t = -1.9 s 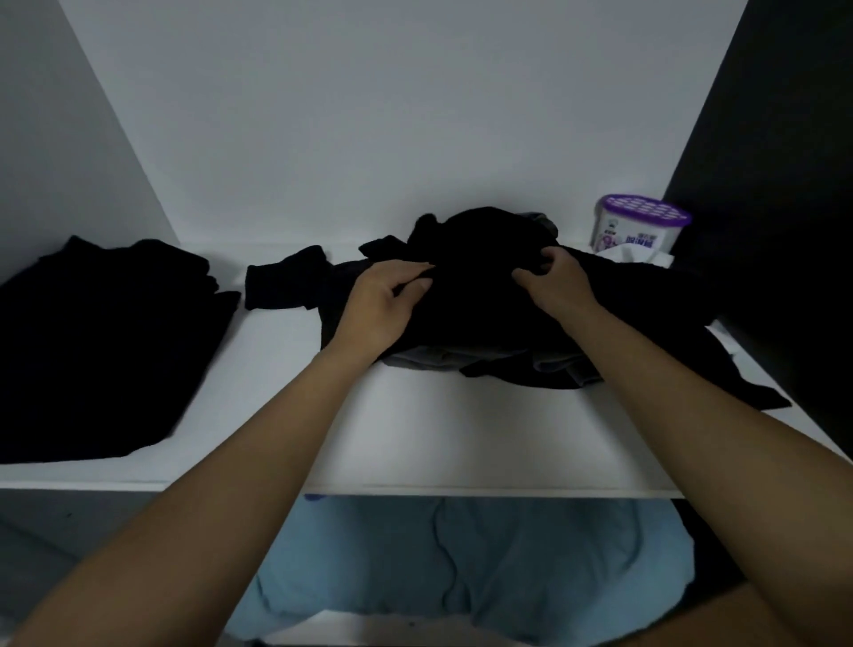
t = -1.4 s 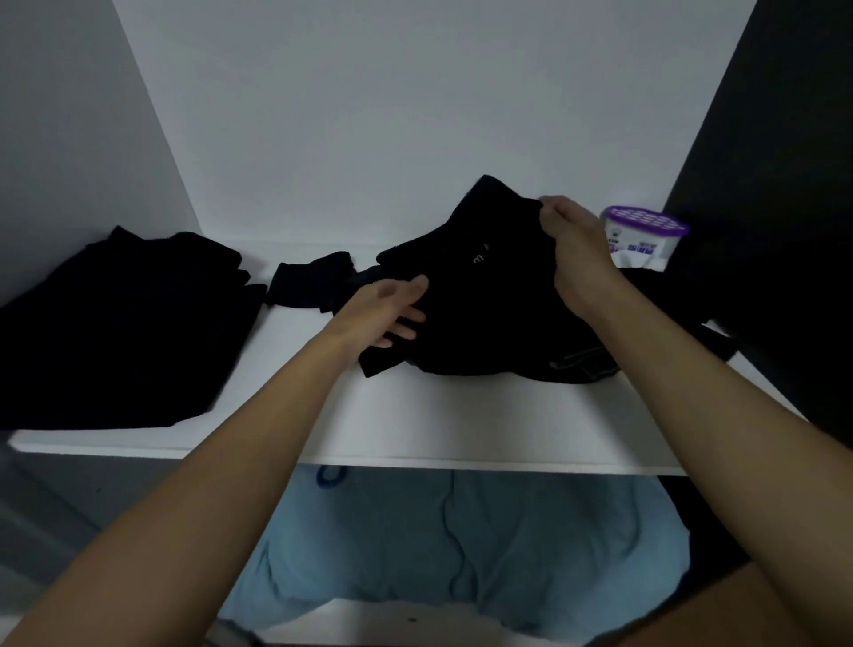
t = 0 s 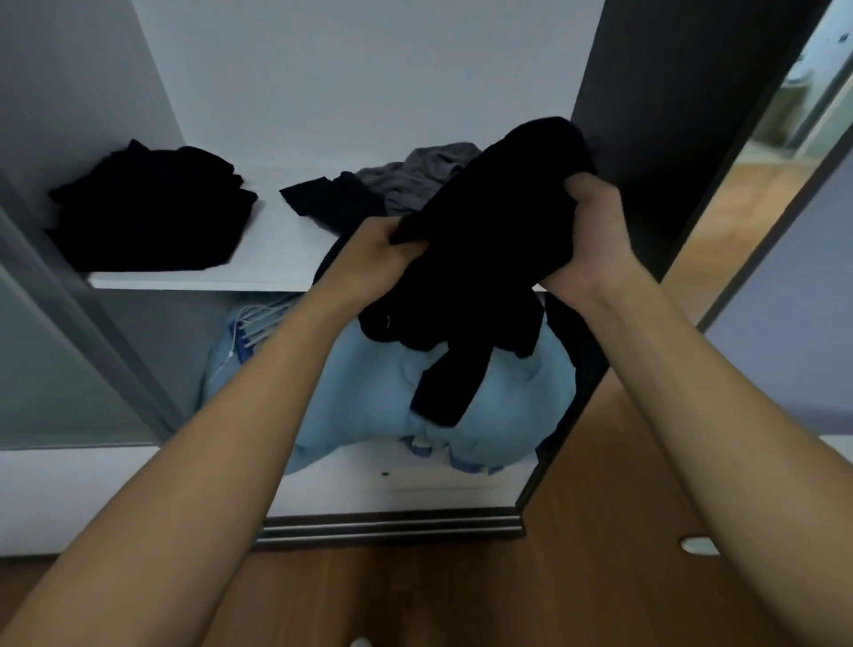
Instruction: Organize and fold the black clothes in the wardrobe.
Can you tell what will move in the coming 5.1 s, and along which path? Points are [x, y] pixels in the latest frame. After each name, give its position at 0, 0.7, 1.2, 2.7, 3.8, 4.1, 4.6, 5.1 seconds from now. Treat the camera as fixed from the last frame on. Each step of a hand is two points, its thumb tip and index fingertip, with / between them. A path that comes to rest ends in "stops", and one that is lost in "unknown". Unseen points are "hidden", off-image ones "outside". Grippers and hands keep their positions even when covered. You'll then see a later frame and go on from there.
black shirt with merci print: [490, 253] [543, 532] [451, 538] [429, 596] [440, 594] [447, 592] [466, 617] [448, 641]
left hand: [429, 240]/[434, 260] [438, 385]/[444, 391] [400, 433]/[386, 425] [372, 577]/[372, 560] [447, 500]/[425, 543] [472, 533]/[460, 519] [468, 531]/[482, 520] [452, 532]/[447, 525]
right hand: [540, 180]/[508, 175] [589, 398]/[578, 396] [518, 408]/[505, 395] [427, 486]/[423, 493] [469, 507]/[480, 537] [469, 500]/[469, 530] [484, 532]/[488, 509] [464, 546]/[458, 517]

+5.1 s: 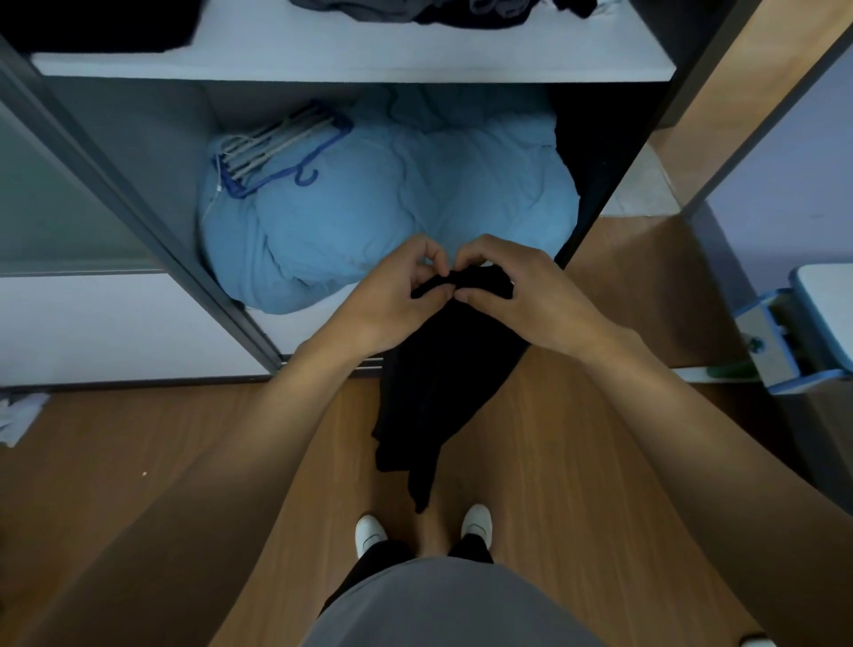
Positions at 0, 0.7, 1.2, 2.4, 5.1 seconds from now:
black shirt with merci print: [443, 363] [443, 351] [444, 377] [417, 361] [408, 367]
left hand: [448, 286]/[443, 273] [437, 291]/[443, 283] [395, 331]/[387, 342] [344, 313]/[357, 327] [395, 329]/[411, 334]
right hand: [458, 291]/[453, 270] [454, 279]/[450, 275] [448, 297]/[434, 299] [415, 294]/[428, 301] [372, 294]/[410, 310]

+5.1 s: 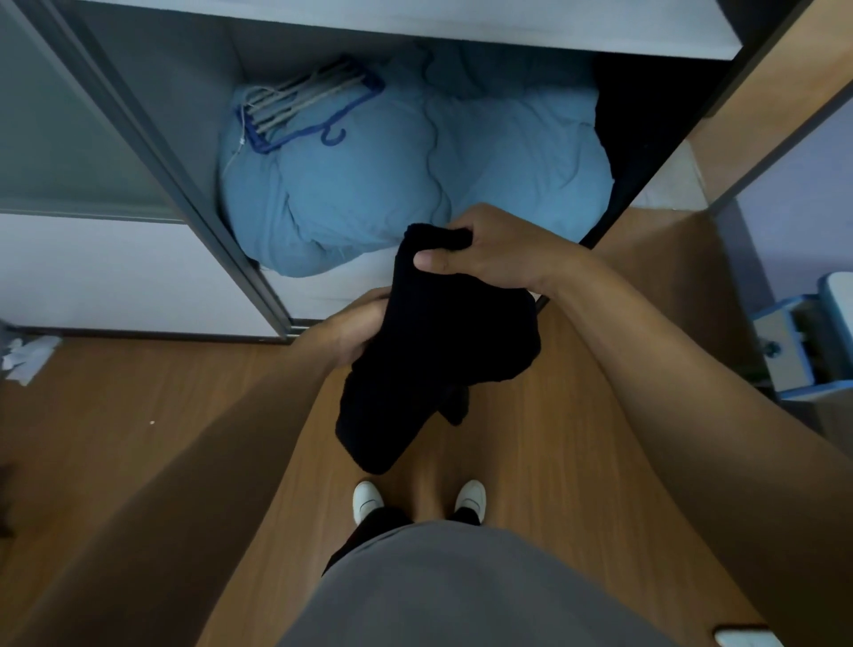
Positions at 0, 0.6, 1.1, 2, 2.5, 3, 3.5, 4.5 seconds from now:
black shirt with merci print: [437, 336] [480, 321] [454, 309] [443, 322] [429, 335] [465, 336] [448, 335] [445, 325]
left hand: [424, 297]/[441, 303] [457, 276]/[462, 313] [414, 248]/[424, 279] [392, 218]/[408, 248] [419, 223]/[439, 252] [430, 280]/[448, 276] [396, 256]/[438, 278] [389, 281]/[394, 268]
right hand: [412, 257]/[446, 277] [451, 249]/[461, 250] [497, 291]/[500, 284] [506, 265]/[507, 297] [462, 306]/[473, 294] [506, 257]/[493, 267] [475, 269]/[476, 271] [501, 305]/[504, 265]

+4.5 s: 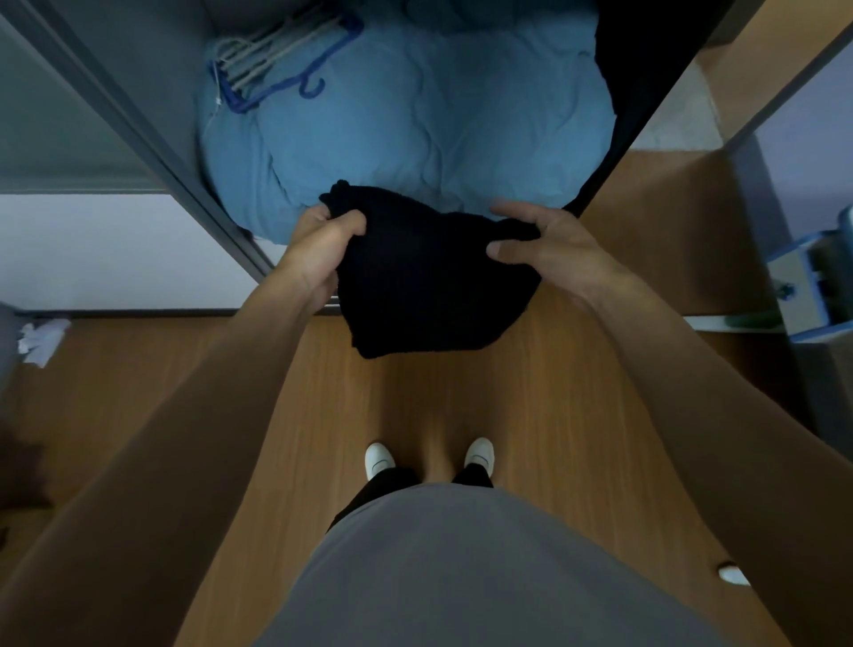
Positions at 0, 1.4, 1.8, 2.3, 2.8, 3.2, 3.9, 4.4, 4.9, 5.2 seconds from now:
black shirt with merci print: [429, 277] [455, 280] [378, 266] [326, 273] [281, 189] outside outside outside outside outside
left hand: [367, 234]/[373, 220] [402, 215]/[413, 214] [287, 158]/[332, 188] [230, 217]/[226, 175] [175, 155]/[179, 88] outside outside outside outside outside
right hand: [486, 251]/[489, 209] [530, 169]/[500, 180] [412, 250]/[412, 233] [345, 213]/[361, 217] [329, 144]/[315, 126] outside outside outside outside outside

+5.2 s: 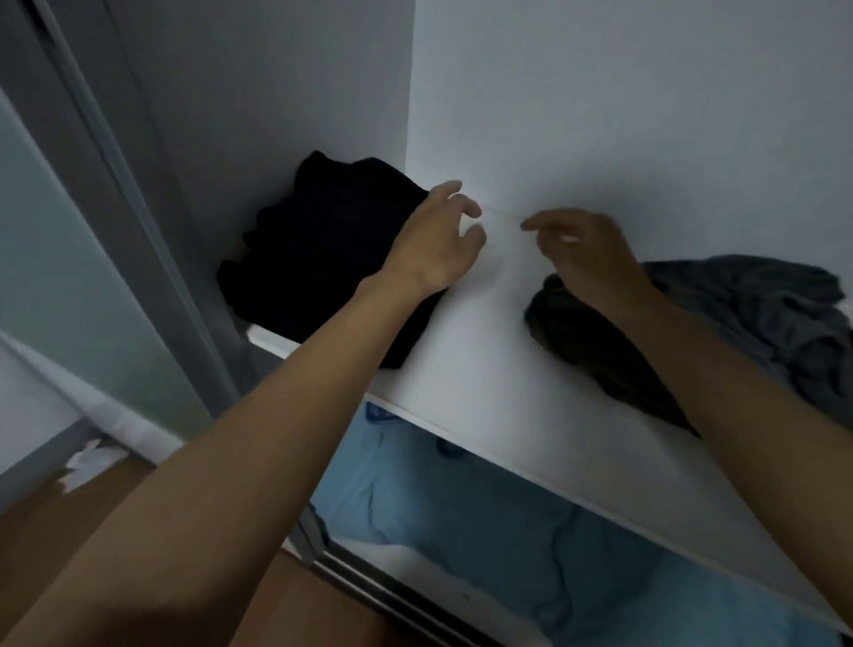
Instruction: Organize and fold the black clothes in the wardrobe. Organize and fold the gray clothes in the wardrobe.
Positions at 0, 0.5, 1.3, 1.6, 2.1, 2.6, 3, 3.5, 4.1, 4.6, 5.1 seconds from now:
gray pants: [740, 327] [674, 330] [821, 485] outside outside outside outside outside outside outside outside
left hand: [477, 227]/[477, 215] [570, 320]/[528, 290] [758, 594]/[789, 605] [763, 511]/[750, 544] outside outside outside outside outside outside outside
right hand: [539, 237]/[519, 232] [682, 366]/[696, 353] [779, 471]/[732, 464] outside outside outside outside outside outside outside outside

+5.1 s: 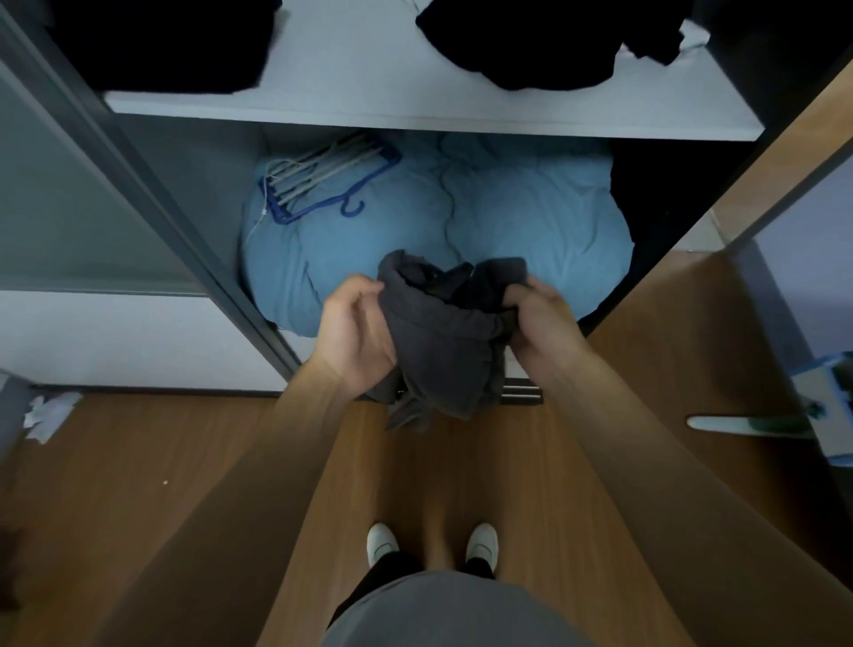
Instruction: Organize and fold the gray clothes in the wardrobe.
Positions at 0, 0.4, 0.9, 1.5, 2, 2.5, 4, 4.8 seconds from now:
gray pants: [446, 334] [437, 366] [406, 369] [404, 385] [429, 385] [429, 393] [431, 378] [416, 376]
left hand: [393, 286]/[430, 283] [370, 330]/[382, 286] [392, 321]/[409, 263] [371, 331]/[402, 281] [410, 362]/[440, 316] [421, 342]/[433, 303] [373, 330]/[408, 304] [389, 303]/[392, 292]
right hand: [498, 305]/[479, 279] [509, 324]/[487, 325] [446, 371]/[440, 381] [451, 387]/[447, 391] [454, 322]/[444, 321] [465, 320]/[443, 323] [496, 334]/[502, 330] [423, 368]/[447, 375]

